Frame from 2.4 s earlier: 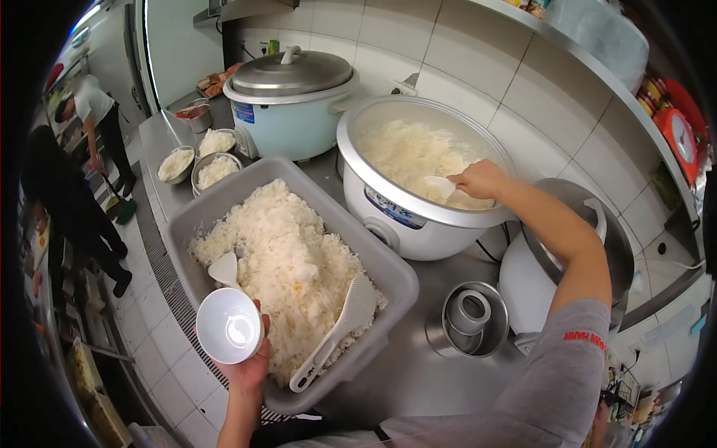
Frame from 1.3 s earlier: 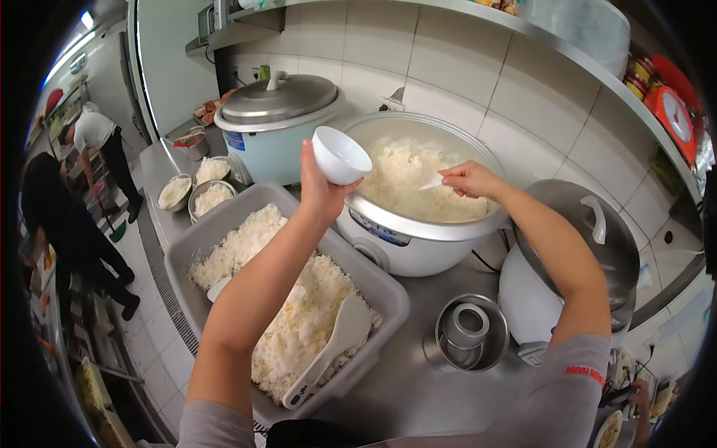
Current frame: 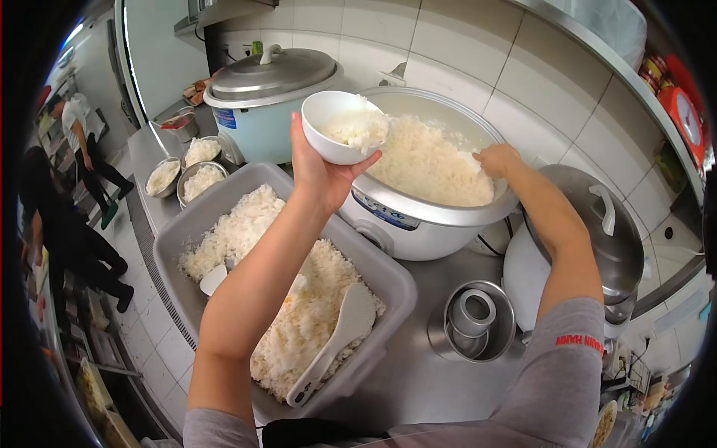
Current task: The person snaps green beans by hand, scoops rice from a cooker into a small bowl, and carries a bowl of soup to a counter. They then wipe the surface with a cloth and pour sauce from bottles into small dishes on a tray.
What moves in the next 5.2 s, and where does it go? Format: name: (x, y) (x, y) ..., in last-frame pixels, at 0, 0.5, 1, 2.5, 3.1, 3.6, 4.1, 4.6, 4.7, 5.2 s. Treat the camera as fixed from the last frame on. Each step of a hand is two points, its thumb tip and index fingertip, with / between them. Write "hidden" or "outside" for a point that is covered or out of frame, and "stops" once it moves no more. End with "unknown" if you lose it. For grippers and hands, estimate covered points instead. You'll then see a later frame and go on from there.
small white rice bowl: (344, 127) (322, 139) (313, 145) (282, 173) (314, 217) (302, 264) (296, 305) (323, 326) stops
white plastic rice paddle: (473, 160) (430, 187) (413, 181) (377, 155) (429, 180) (368, 254) (327, 304) (371, 328) (349, 328) (375, 331)
left hand: (297, 112)/(344, 104) (269, 124)/(322, 115) (262, 133)/(313, 120) (228, 159)/(282, 144) (265, 207)/(311, 181) (247, 258)/(290, 233) (268, 289)/(308, 275) (283, 307)/(324, 291) (290, 302)/(334, 294) (284, 297)/(324, 293)
right hand: (490, 163)/(479, 156) (456, 189)/(441, 181) (433, 189)/(417, 176) (400, 152)/(385, 142) (450, 184)/(436, 172) (391, 271)/(367, 237) (343, 397)/(348, 365) (346, 395)/(377, 373) (321, 393)/(344, 374) (333, 389)/(359, 368)

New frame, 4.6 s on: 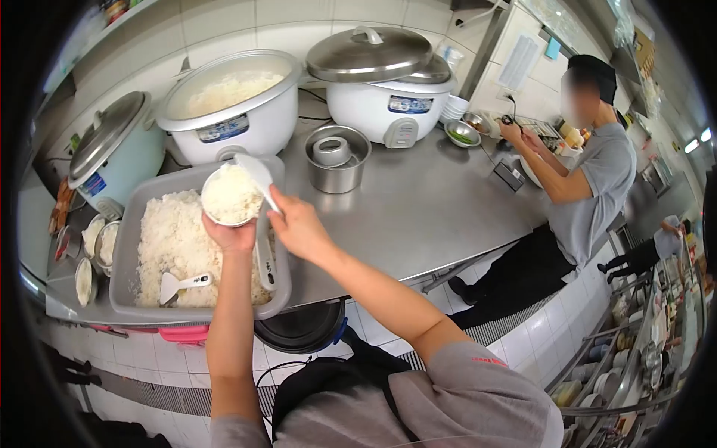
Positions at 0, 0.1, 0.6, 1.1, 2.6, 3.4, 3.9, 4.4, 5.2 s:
small white rice bowl: (232, 196) (232, 199) (230, 196) (244, 195) (243, 198) (196, 215) (194, 215) (186, 221) (189, 215)
white plastic rice paddle: (259, 177) (247, 186) (260, 175) (265, 221) (302, 150) (354, 154) stops
steel rice cooker lid: (369, 53) (369, 53) (369, 53) (369, 53) (369, 53) (369, 53) (369, 53) (366, 56) (224, 83)
left hand: (202, 201)/(217, 175) (206, 205)/(226, 179) (200, 202)/(218, 177) (217, 190)/(243, 172) (210, 193)/(240, 174) (178, 214)/(193, 194) (182, 213)/(190, 195) (164, 230)/(175, 205) (165, 230)/(174, 200)
right hand: (272, 209)/(276, 182) (259, 223)/(257, 192) (262, 212)/(262, 184) (302, 219)/(271, 220) (336, 166)/(320, 148) (435, 65)/(441, 56) (495, 123)/(495, 124) (364, 32)/(369, 25) (216, 50)/(218, 45)

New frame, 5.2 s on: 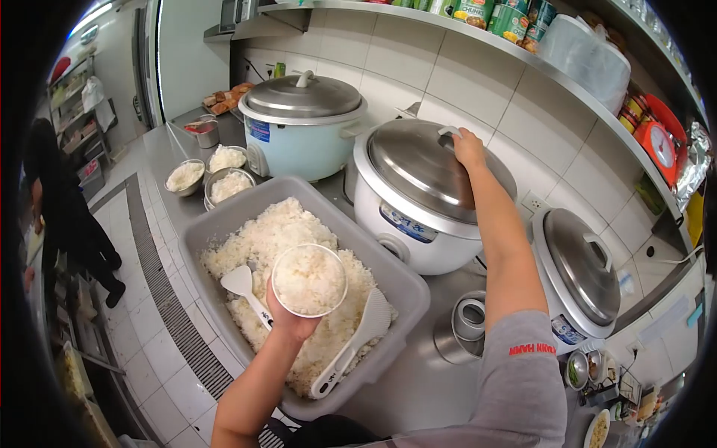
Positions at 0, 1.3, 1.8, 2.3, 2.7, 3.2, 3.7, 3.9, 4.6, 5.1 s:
small white rice bowl: (309, 280) (357, 351) outside hidden hidden hidden hidden hidden hidden hidden
left hand: (275, 268)/(308, 252) (344, 304)/(386, 308) outside unknown
right hand: (454, 131)/(459, 127) outside unknown

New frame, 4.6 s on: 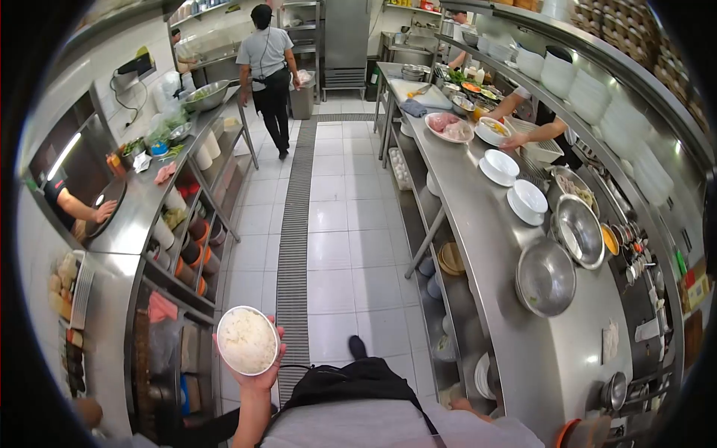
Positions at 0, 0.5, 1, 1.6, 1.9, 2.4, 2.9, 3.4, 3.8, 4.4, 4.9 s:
small white rice bowl: (195, 357) (190, 195) (150, 185) (121, 201) (120, 183) hidden hidden hidden hidden hidden hidden
right hand: (439, 395)/(443, 395) (241, 189)/(236, 156) (158, 195)/(155, 163) (127, 211)/(120, 195) (125, 218)/(112, 209) (224, 230)/(224, 235) (377, 162)/(380, 165) (447, 149)/(445, 152) (487, 143)/(487, 147) (488, 147)/(489, 149) (480, 150)/(481, 153)

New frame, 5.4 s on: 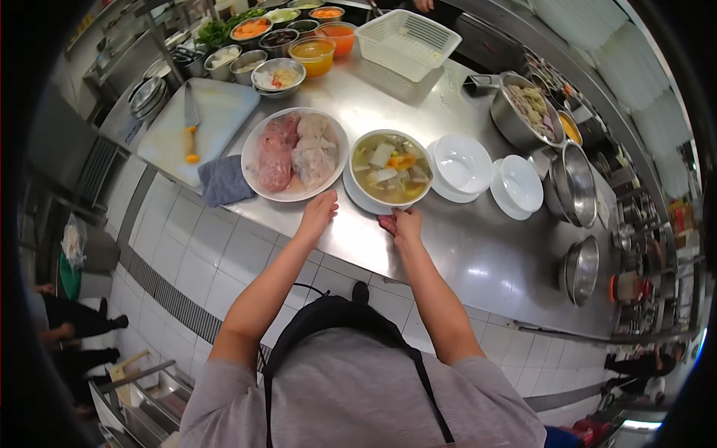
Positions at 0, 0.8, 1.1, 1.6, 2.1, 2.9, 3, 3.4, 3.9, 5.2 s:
white bowl of soup on a saucer: (390, 170) (403, 217) (404, 217) (405, 218) (421, 233) (450, 290) (453, 299) (455, 318) (468, 351) outside
left hand: (334, 190)/(338, 191) (381, 165)/(378, 191) (383, 167)/(380, 192) (386, 170)/(385, 191) (402, 186)/(416, 203) (445, 240)/(451, 255) (450, 248)/(454, 264) (462, 269)/(464, 286) (484, 303)/(481, 321) outside
right hand: (395, 204)/(397, 205) (427, 243)/(420, 244) (456, 242)/(438, 236) (452, 235)/(432, 228) (473, 250)/(455, 241) (494, 320)/(478, 306) (494, 333)/(478, 317) (488, 353)/(482, 341) (489, 388)/(485, 375) outside

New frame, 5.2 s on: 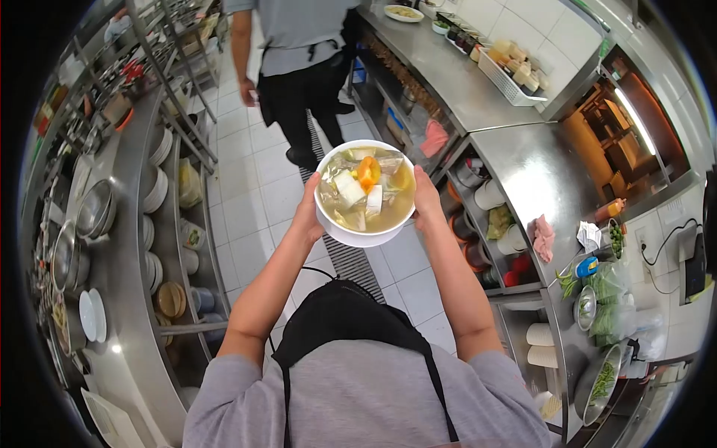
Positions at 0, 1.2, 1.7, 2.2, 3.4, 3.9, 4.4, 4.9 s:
white bowl of soup on a saucer: (365, 190) (441, 60) (439, 54) stops
left hand: (315, 169)/(338, 170) (420, 43)/(421, 55) (421, 38)/(417, 51) (393, 40)/(393, 48) (233, 121)/(239, 121) (181, 224)/(188, 218) (168, 228)/(171, 220) (184, 207)/(185, 198)
right hand: (418, 164)/(403, 171) (468, 58)/(462, 62) (462, 54)/(457, 58) (474, 46)/(474, 50) (305, 23)/(302, 25) (189, 101)/(189, 105) (164, 186)/(162, 185) (171, 181)/(170, 180)

